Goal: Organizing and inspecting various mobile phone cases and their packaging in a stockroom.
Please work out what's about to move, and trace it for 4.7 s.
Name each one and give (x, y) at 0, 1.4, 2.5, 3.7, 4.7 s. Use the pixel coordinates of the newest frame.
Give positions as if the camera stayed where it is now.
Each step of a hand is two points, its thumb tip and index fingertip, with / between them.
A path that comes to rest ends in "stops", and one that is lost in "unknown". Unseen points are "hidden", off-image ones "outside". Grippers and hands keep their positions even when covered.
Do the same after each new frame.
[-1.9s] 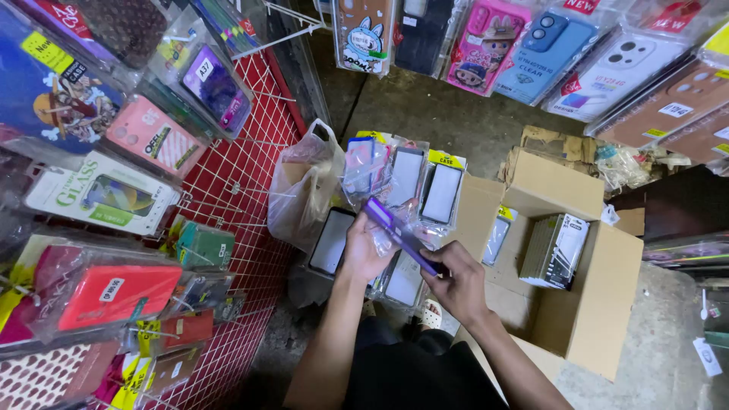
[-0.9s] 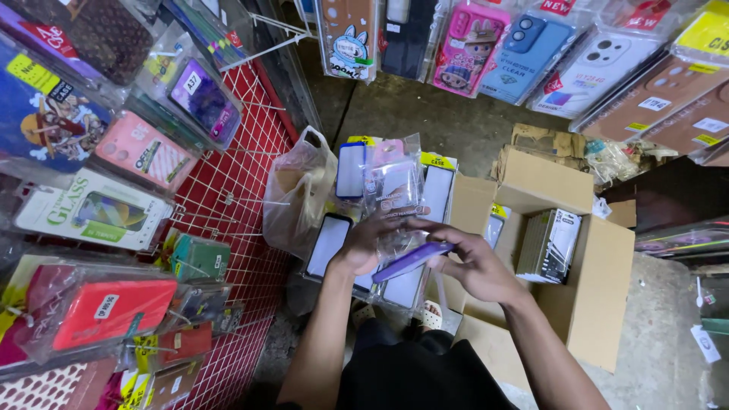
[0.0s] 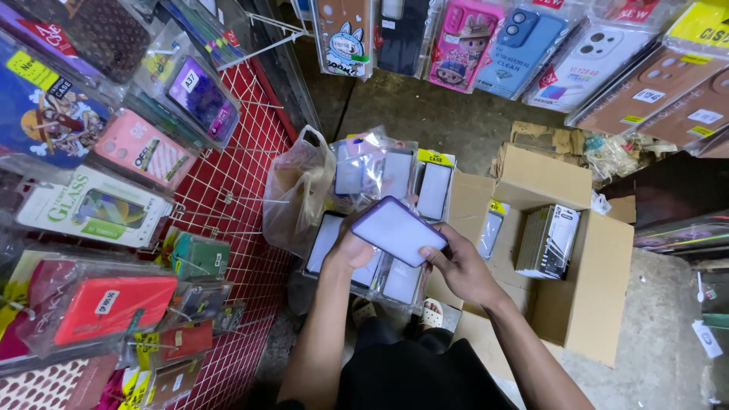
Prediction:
purple phone case with white insert: (399, 231) (414, 241) (410, 245) (421, 236) (418, 236)
clear plastic sleeve with pink header: (369, 180) (332, 174) (324, 174) (379, 181) (383, 173)
left hand: (383, 206)/(409, 201) (333, 177)/(349, 155) (336, 178)/(363, 160) (372, 189)/(379, 167) (389, 193)/(385, 181)
right hand: (421, 251)/(420, 240) (428, 268)/(424, 261) (424, 272)/(419, 271) (430, 264)/(424, 262) (425, 263)/(421, 263)

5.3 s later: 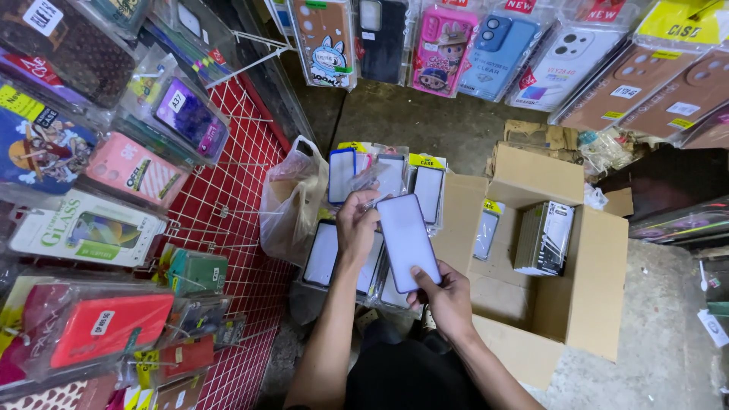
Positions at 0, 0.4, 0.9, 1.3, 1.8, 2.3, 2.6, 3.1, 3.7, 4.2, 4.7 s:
purple phone case with white insert: (408, 243) (406, 247) (403, 252) (398, 257) (399, 259) (403, 264) (411, 261) (415, 251) (403, 251) (401, 269) (397, 276)
clear plastic sleeve with pink header: (370, 182) (361, 187) (371, 196) (377, 200) (381, 208) (384, 203) (381, 208) (386, 202) (393, 199) (404, 209) (402, 216)
left hand: (376, 212)/(378, 196) (375, 206)/(378, 206) (373, 208)/(377, 206) (373, 204)/(381, 204) (382, 220)/(383, 215) (375, 222)/(380, 207) (383, 222)/(388, 215) (369, 207)/(388, 204) (386, 224)/(382, 190) (397, 241)/(386, 189) (395, 251)/(386, 193)
right hand: (416, 268)/(410, 267) (414, 272)/(409, 271) (411, 274)/(407, 280) (404, 281)/(400, 286) (407, 280)/(403, 285) (422, 285)/(416, 281) (433, 279)/(424, 271) (438, 269)/(430, 259) (414, 279)/(409, 275) (441, 244)/(443, 229) (429, 240)/(424, 231)

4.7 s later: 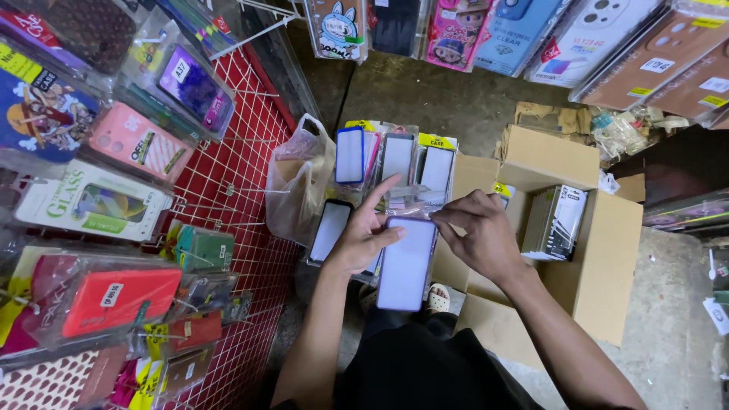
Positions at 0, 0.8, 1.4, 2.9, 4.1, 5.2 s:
purple phone case with white insert: (406, 263) (396, 251) (416, 241) (421, 226) (414, 229) (391, 228)
clear plastic sleeve with pink header: (412, 202) (402, 194) (398, 181) (396, 165) (398, 170) (378, 187)
left hand: (405, 238)/(397, 177) (393, 205)/(391, 193) (390, 204)/(389, 203) (390, 208)/(376, 172) (396, 183)/(360, 148) (384, 188)/(407, 182)
right hand: (440, 227)/(436, 217) (403, 246)/(421, 202) (424, 233)/(452, 187) (435, 217)/(454, 193) (420, 217)/(443, 188) (406, 239)/(399, 248)

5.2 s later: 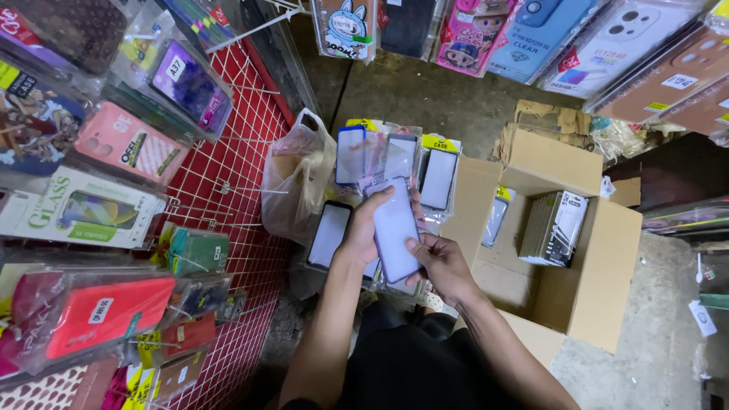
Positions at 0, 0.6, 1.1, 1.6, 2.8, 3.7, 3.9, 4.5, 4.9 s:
purple phone case with white insert: (395, 230) (398, 225) (394, 212) (402, 199) (402, 206) (419, 199) (434, 204) (530, 220) (546, 238)
clear plastic sleeve with pink header: (383, 188) (371, 176) (380, 181) (399, 186) (400, 197) (420, 189) (434, 195) (531, 211) (546, 230)
left hand: (390, 190)/(413, 184) (372, 179)/(391, 163) (378, 185)/(404, 170) (408, 206)/(433, 196) (409, 218)/(425, 210) (419, 234)/(421, 228) (428, 237)/(429, 236) (502, 247)/(509, 244) (515, 255)/(515, 250)
right hand: (409, 241)/(401, 250) (417, 240)/(413, 247) (417, 256)/(417, 256) (417, 247)/(447, 224) (440, 254)/(438, 244) (438, 232)/(453, 222) (448, 237)/(467, 220) (537, 255)/(531, 246) (554, 261)/(546, 257)

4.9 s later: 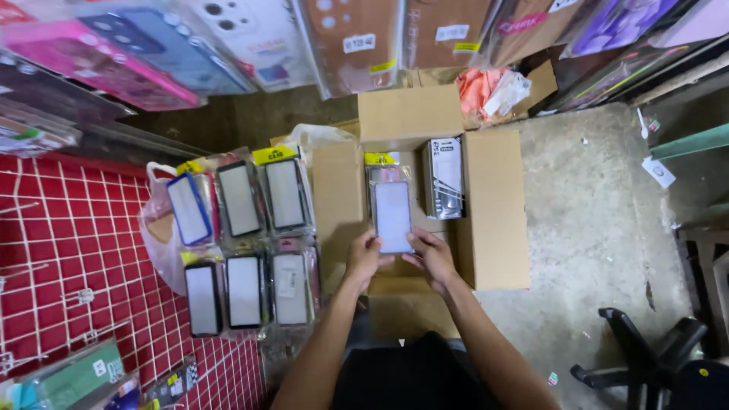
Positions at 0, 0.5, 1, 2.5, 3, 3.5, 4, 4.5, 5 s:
purple phone case with white insert: (393, 216) (400, 194) (386, 191) (383, 198) stops
clear plastic sleeve with pink header: (392, 208) (399, 188) (386, 185) (382, 194) stops
left hand: (381, 239)/(384, 230) (393, 225)/(393, 217) (390, 225)/(395, 224) (235, 283)/(231, 273) (246, 286)/(230, 271) (238, 291)/(224, 276) (237, 289)/(229, 267) (232, 291)/(210, 264) (225, 288)/(233, 269)
right hand: (411, 236)/(407, 231) (412, 219)/(411, 214) (398, 217)/(399, 204) (281, 254)/(279, 244) (255, 265)/(259, 247) (261, 261)/(264, 242) (266, 262)/(271, 250) (263, 263)/(268, 254) (252, 248)/(260, 242)

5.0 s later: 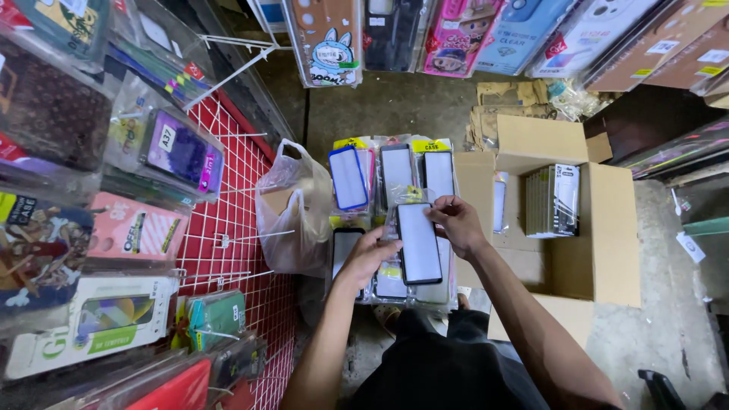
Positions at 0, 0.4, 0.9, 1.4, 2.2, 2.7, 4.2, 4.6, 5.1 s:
black phone case with white insert: (418, 243) (398, 216) (397, 216) (398, 221) (405, 225) (402, 229) (386, 224) (390, 218) (393, 244)
clear plastic sleeve with yellow header: (415, 232) (390, 206) (380, 207) (366, 198) (382, 191) (384, 188) (374, 179) (368, 186) (346, 180)
left hand: (400, 244)/(402, 230) (385, 226)/(383, 209) (377, 220)/(384, 213) (371, 214)/(370, 196) (394, 229)/(383, 204) (388, 225)/(384, 203) (377, 213)/(391, 199) (362, 207)/(370, 205) (336, 195)/(353, 175)
right hand: (428, 211)/(436, 208) (397, 253)/(418, 205) (393, 254)/(414, 205) (395, 256)/(423, 205) (402, 248)/(419, 220) (406, 250)/(408, 229) (400, 254)/(398, 228) (410, 231)/(414, 212) (412, 255)/(413, 229)

